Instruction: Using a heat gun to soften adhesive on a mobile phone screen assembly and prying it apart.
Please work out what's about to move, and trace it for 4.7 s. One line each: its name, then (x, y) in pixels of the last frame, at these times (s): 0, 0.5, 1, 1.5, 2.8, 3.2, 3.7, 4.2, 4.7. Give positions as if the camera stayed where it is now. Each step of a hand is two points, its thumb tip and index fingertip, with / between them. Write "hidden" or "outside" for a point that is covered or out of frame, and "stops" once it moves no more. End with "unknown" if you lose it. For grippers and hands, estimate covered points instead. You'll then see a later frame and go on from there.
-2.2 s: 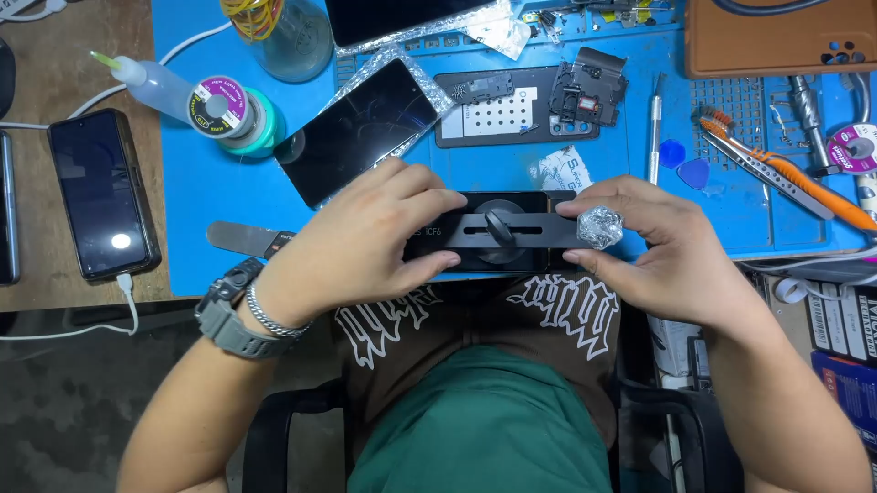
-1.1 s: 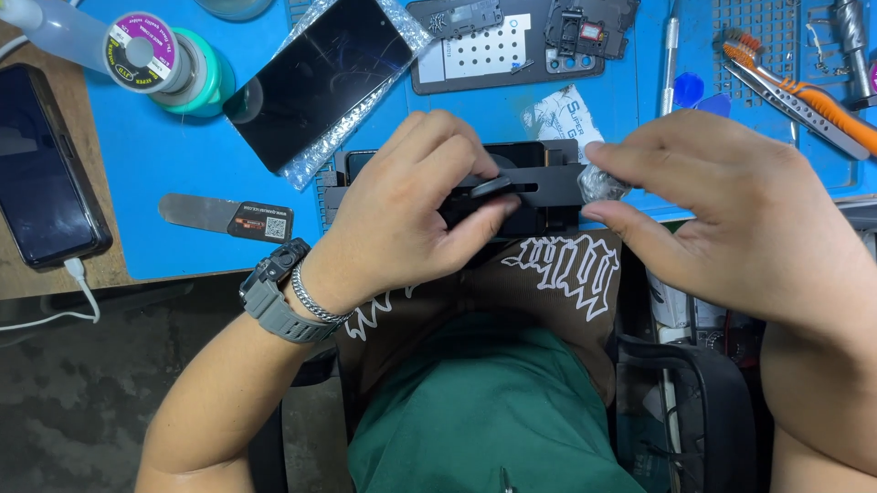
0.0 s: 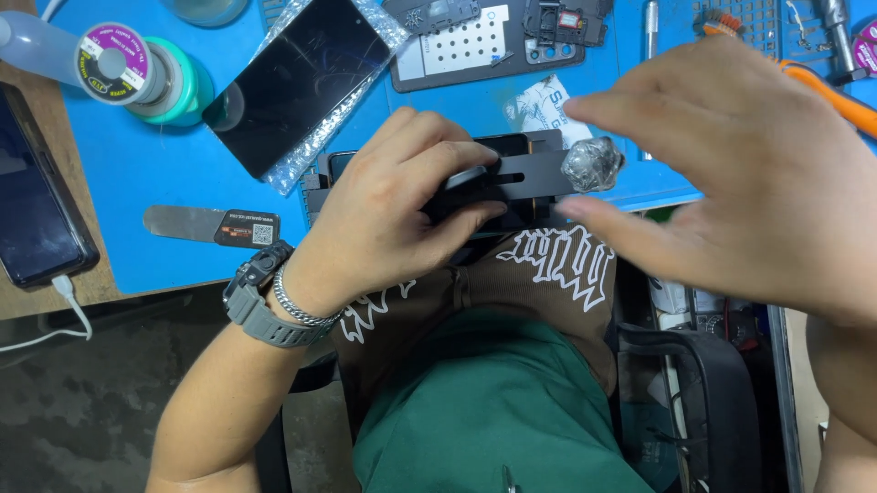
left hand: (495, 203)/(487, 158) (505, 206)/(500, 160) (504, 209)/(498, 161) (500, 204)/(494, 163) (483, 223)/(494, 165) stops
right hand: (571, 206)/(576, 113) (572, 212)/(573, 150) (573, 208)/(633, 180) (604, 225)/(580, 188) (588, 209)/(610, 189) (646, 205)/(561, 178) (621, 217)/(536, 166) (556, 212)/(641, 192) (557, 221)/(673, 186)

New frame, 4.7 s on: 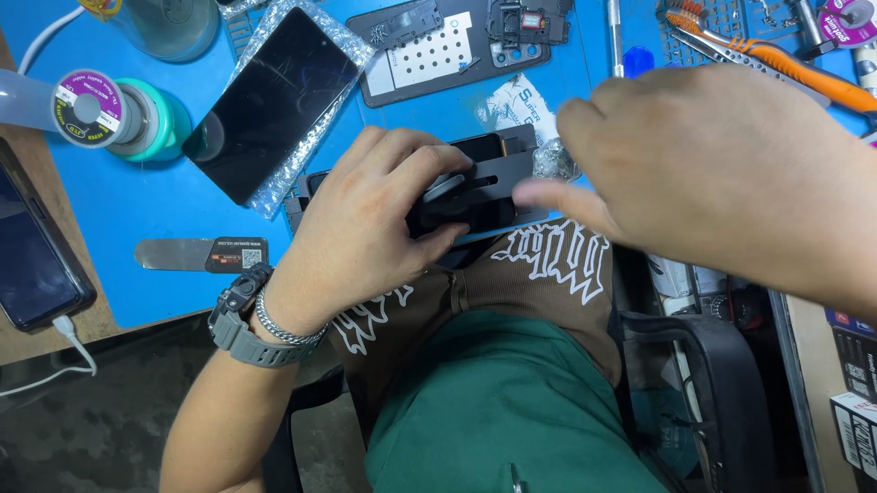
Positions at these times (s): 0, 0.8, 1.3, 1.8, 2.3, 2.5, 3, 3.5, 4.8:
right hand: (532, 215)/(643, 170) (544, 227)/(600, 152) (555, 186)/(583, 191) (603, 206)/(573, 203) (565, 234)/(545, 161) (543, 214)/(605, 192) (562, 239)/(543, 160) (527, 207)/(599, 189) (543, 234)/(539, 159)

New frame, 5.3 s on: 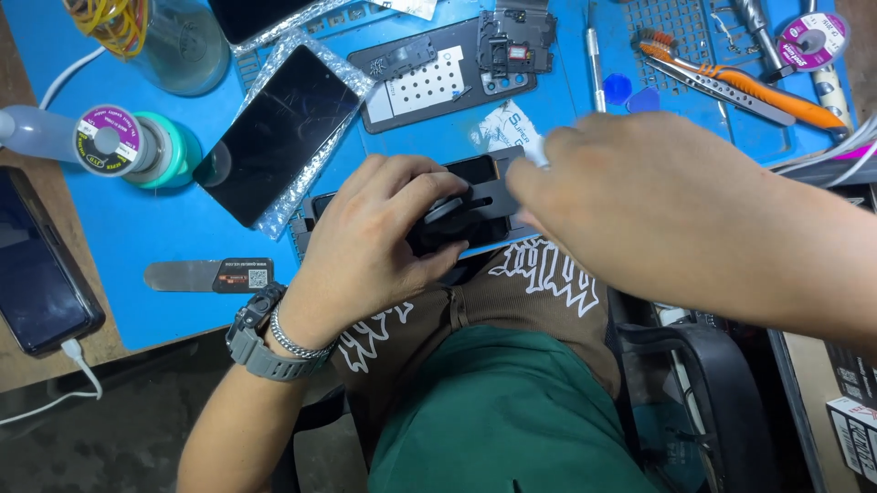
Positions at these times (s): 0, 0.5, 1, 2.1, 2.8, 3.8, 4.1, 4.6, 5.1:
right hand: (533, 224)/(563, 200) (513, 245)/(527, 167) (609, 197)/(561, 212) (531, 240)/(514, 172) (513, 222)/(606, 193) (515, 211)/(601, 196) (514, 211)/(614, 195) (565, 227)/(530, 209) (521, 214)/(606, 205)

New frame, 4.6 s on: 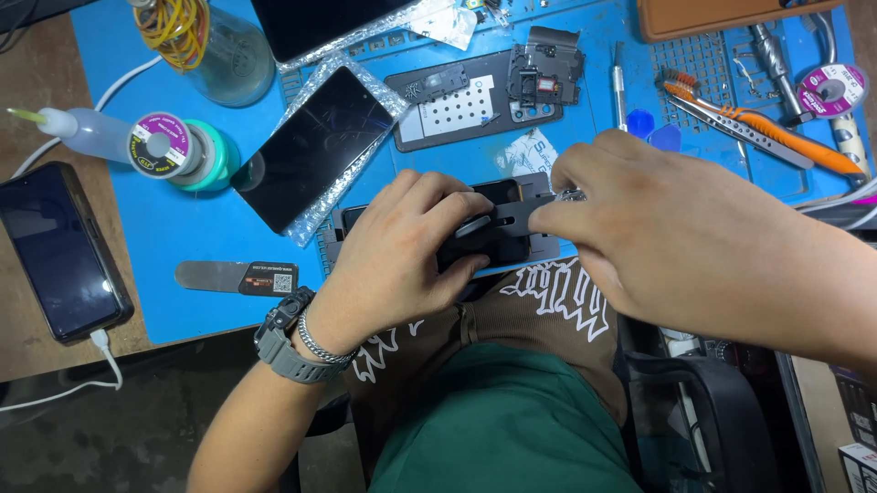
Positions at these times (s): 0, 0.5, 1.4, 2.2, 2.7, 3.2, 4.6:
left hand: (481, 261)/(483, 209) (479, 262)/(481, 210) (477, 263)/(482, 206) (463, 249)/(459, 212) (464, 256)/(460, 212) (496, 229)/(452, 237) (487, 200)/(470, 247)
right hand: (589, 254)/(557, 235) (547, 239)/(629, 236) (574, 251)/(528, 181) (562, 224)/(566, 211) (555, 228)/(561, 212) (553, 232)/(581, 228) (555, 203)/(565, 183)

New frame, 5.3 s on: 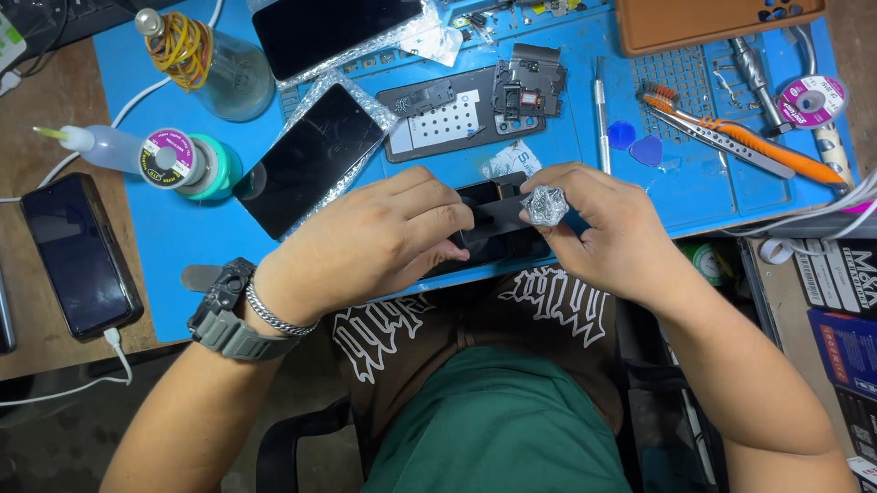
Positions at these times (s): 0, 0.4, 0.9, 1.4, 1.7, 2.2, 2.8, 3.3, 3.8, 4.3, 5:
left hand: (462, 246)/(466, 230) (468, 257)/(473, 208) (449, 258)/(433, 201) (448, 255)/(437, 201) (463, 258)/(446, 196) (465, 258)/(452, 196) (465, 257)/(466, 188) (444, 253)/(463, 239) (437, 247)/(448, 236) (423, 251)/(412, 247) (460, 259)/(446, 205)

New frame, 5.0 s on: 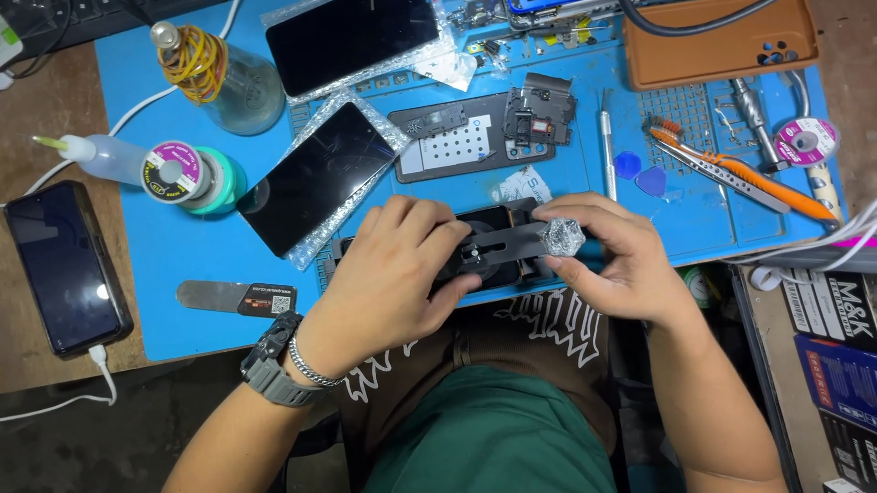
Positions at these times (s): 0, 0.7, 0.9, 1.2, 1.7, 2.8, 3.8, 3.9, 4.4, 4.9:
left hand: (476, 285)/(465, 231) (488, 281)/(477, 222) (489, 279)/(478, 220) (491, 293)/(475, 215) (498, 288)/(483, 209) (499, 280)/(483, 221) stops
right hand: (547, 257)/(539, 218) (543, 268)/(605, 249) (624, 245)/(594, 256) (624, 253)/(578, 245) (537, 263)/(604, 248) (619, 238)/(616, 262) (528, 252)/(619, 261) (520, 253)/(628, 266) (613, 260)/(598, 260) (533, 268)/(611, 247)

